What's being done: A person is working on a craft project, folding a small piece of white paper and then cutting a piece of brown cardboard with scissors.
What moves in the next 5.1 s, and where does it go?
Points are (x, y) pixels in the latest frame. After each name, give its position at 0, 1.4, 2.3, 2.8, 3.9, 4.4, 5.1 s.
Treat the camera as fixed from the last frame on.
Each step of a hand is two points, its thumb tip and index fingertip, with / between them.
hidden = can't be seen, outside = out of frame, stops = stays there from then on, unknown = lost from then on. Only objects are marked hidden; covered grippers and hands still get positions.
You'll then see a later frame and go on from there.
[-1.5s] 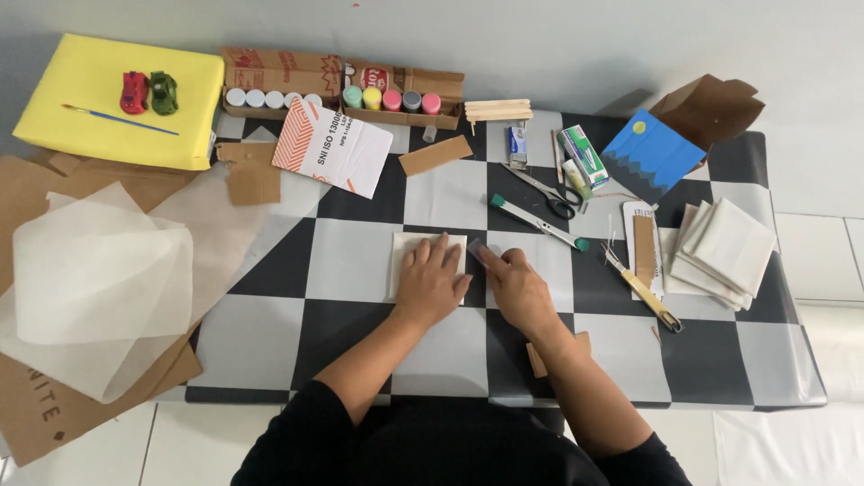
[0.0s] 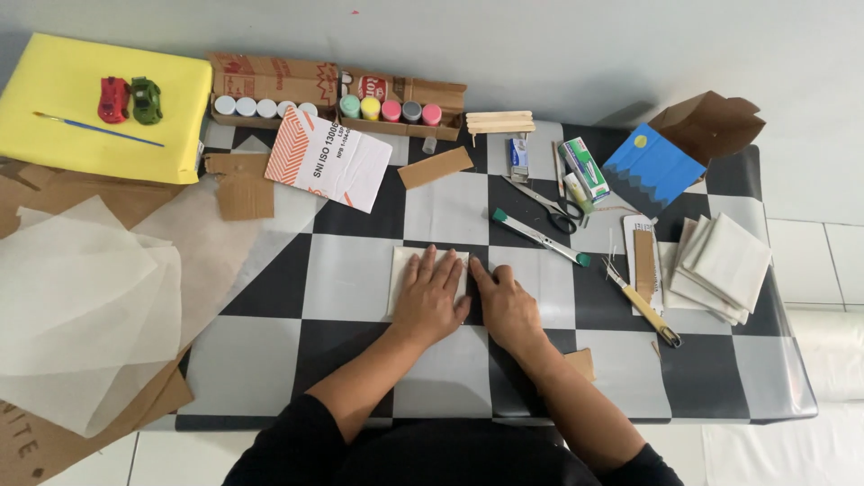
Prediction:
small folded white paper square: (428, 281) (429, 283) (429, 287) (426, 288) (428, 289) (428, 287) (439, 307)
clear plastic ruler: hidden hidden (539, 291) (539, 297) (541, 275) (545, 272) (551, 294)
right hand: (488, 296)/(474, 263) (476, 300)/(474, 265) (493, 266)/(482, 247) (486, 271)/(465, 259) (485, 262)/(473, 251) (483, 263)/(470, 259) (490, 263)/(487, 253)

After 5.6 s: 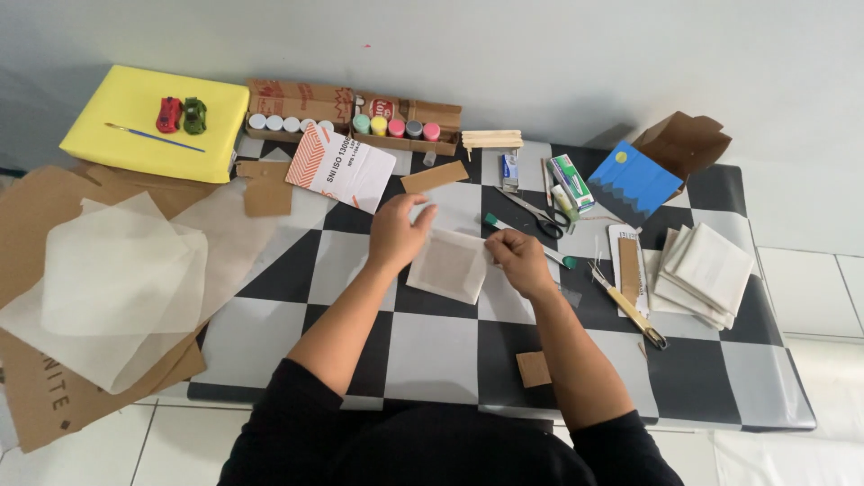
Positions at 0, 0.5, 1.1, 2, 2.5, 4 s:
small folded white paper square: (448, 266) (451, 262) (462, 219) (656, 232) (704, 253) (704, 253)
left hand: (435, 208)/(425, 201) (437, 231)/(434, 236) (435, 236)/(430, 230) (441, 228)/(437, 221) (432, 228)/(429, 222) (222, 260)/(201, 235)
right hand: (490, 245)/(486, 247) (491, 244)/(487, 248) (488, 238)/(488, 239) (653, 264)/(665, 257) (595, 255)/(603, 247) (450, 255)/(447, 250)

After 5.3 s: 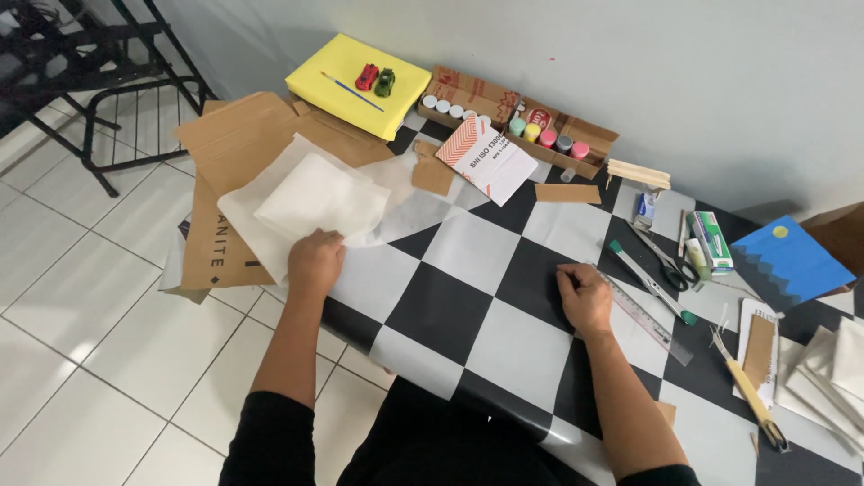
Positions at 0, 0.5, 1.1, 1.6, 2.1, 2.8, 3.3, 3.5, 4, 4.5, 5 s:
translucent white paper sheet: (324, 200) (495, 196) (563, 241) (562, 237) (563, 228) (568, 237) (563, 239) (560, 232) (559, 241) (567, 226) (558, 213)
left hand: (338, 243)/(340, 242) (433, 191)/(442, 184) (520, 221)/(517, 213) (508, 215)/(511, 222) (513, 224)/(513, 225) (488, 210)/(507, 213) (515, 234)/(512, 211) (515, 231)/(511, 210) (502, 215)/(502, 217) (488, 202)/(500, 207) (526, 233)/(524, 220)
right hand: (560, 273)/(560, 268) (573, 257)/(543, 233) (607, 259)/(598, 259) (610, 262)/(599, 264) (600, 257)/(597, 259) (603, 269)/(601, 272) (608, 273)/(604, 261) (599, 266)/(629, 244) (605, 271)/(617, 248) (609, 268)/(618, 252) (603, 262)/(617, 249)

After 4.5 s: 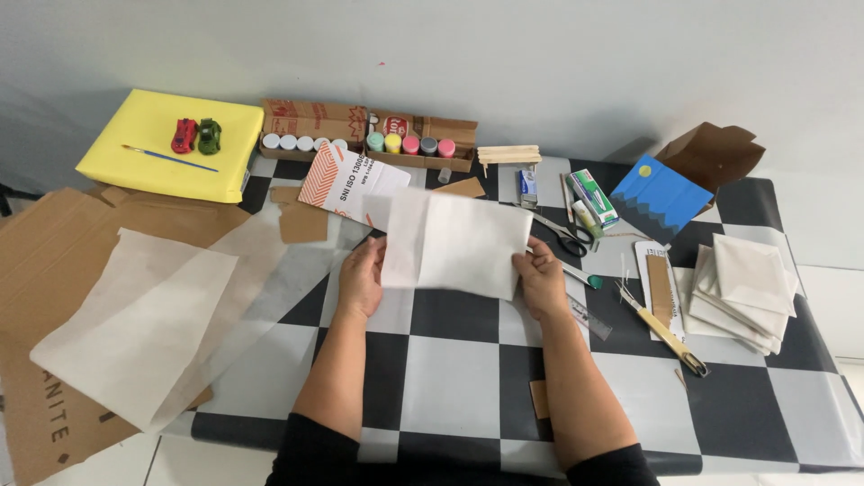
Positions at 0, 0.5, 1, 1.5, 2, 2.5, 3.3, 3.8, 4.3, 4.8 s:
translucent white paper sheet: (456, 244) (443, 232) (447, 246) (460, 252) (484, 237) (478, 249) (448, 275) (437, 277) stops
left hand: (373, 237)/(389, 237) (424, 253)/(419, 239) (425, 263)/(413, 243) (441, 281)/(436, 253) (440, 270)/(438, 265) (431, 270)/(423, 240) (449, 310)/(427, 268) (428, 312)/(401, 269) (424, 311)/(399, 269) (426, 313)/(414, 276)
right hand: (515, 258)/(518, 237) (507, 257)/(516, 237) (484, 267)/(488, 251) (483, 263)/(488, 251) (501, 248)/(514, 241) (500, 254)/(514, 239) (496, 282)/(495, 263) (481, 291)/(473, 268) stops

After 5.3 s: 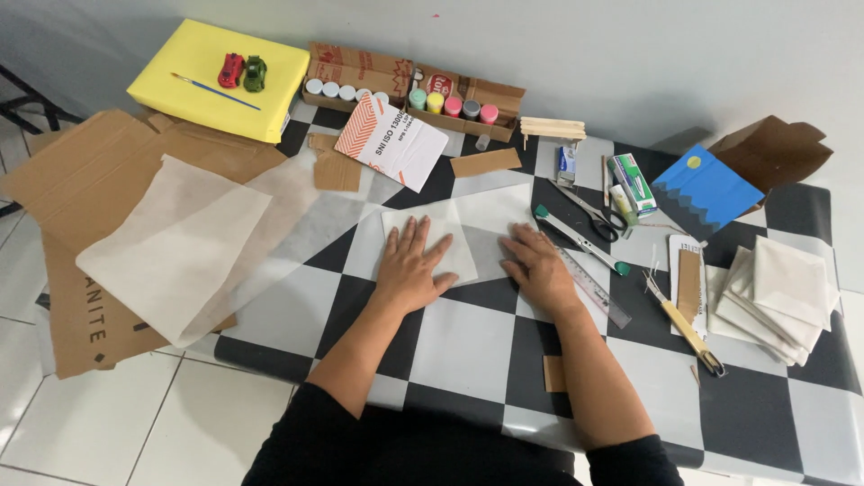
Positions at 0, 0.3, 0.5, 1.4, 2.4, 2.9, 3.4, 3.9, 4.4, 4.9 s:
translucent white paper sheet: (456, 239) (458, 238) (455, 240) (427, 242) (446, 240) (452, 236) (459, 248) (473, 259) (481, 263) (477, 254)
left hand: (456, 276)/(449, 237) (461, 284)/(449, 238) (461, 285)/(449, 239) (398, 244)/(374, 199) (422, 229)/(421, 221) (427, 236)/(426, 229) (429, 243)/(430, 239) (443, 259)/(432, 221) (446, 292)/(452, 243) (426, 252)/(444, 240)
right hand: (503, 263)/(502, 240) (524, 257)/(533, 235) (524, 257)/(530, 229) (438, 265)/(433, 245) (469, 244)/(476, 221) (479, 231)/(483, 222) (492, 224)/(489, 225) (504, 238)/(512, 231) (493, 298)/(517, 243) (480, 297)/(520, 257)

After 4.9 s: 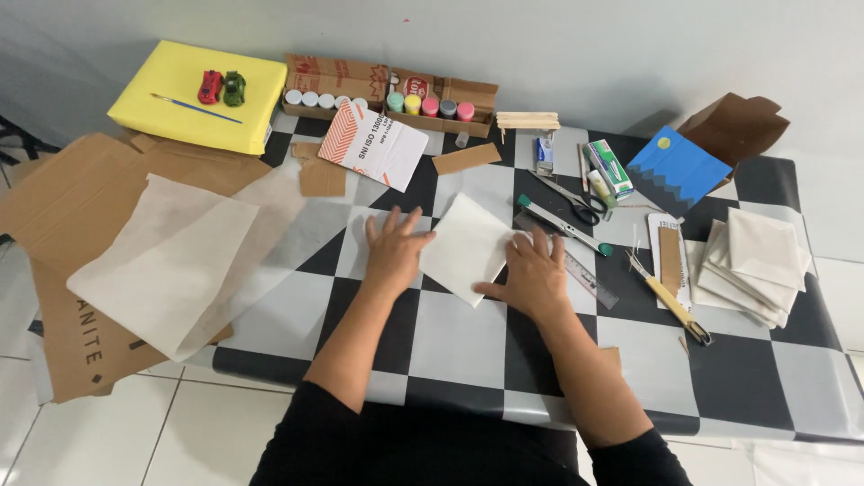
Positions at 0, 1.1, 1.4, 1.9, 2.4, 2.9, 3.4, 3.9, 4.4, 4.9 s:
translucent white paper sheet: (466, 248) (473, 261) (473, 261) (469, 258) (472, 260) (482, 204) (479, 239) (442, 209) (451, 224) (438, 226)
black-handled scissors: (572, 200) (572, 200) (572, 200) (572, 200) (572, 200) (572, 200) (572, 200) (572, 200) (575, 208) (561, 223)
left hand: (416, 251)/(433, 238) (463, 280)/(472, 253) (464, 280)/(472, 253) (443, 281)/(447, 240) (455, 239)/(450, 228) (452, 204)/(447, 203) (457, 232)/(457, 233) (421, 211)/(422, 210) (423, 222)/(411, 205) (415, 243)/(424, 223)
right hand: (472, 289)/(508, 248) (481, 287)/(485, 244) (481, 286)/(485, 244) (488, 289)/(487, 244) (490, 293)/(493, 242) (527, 237)/(557, 205) (500, 251)/(505, 245) (584, 223)/(581, 210) (586, 220)/(580, 212) (559, 248)/(566, 227)

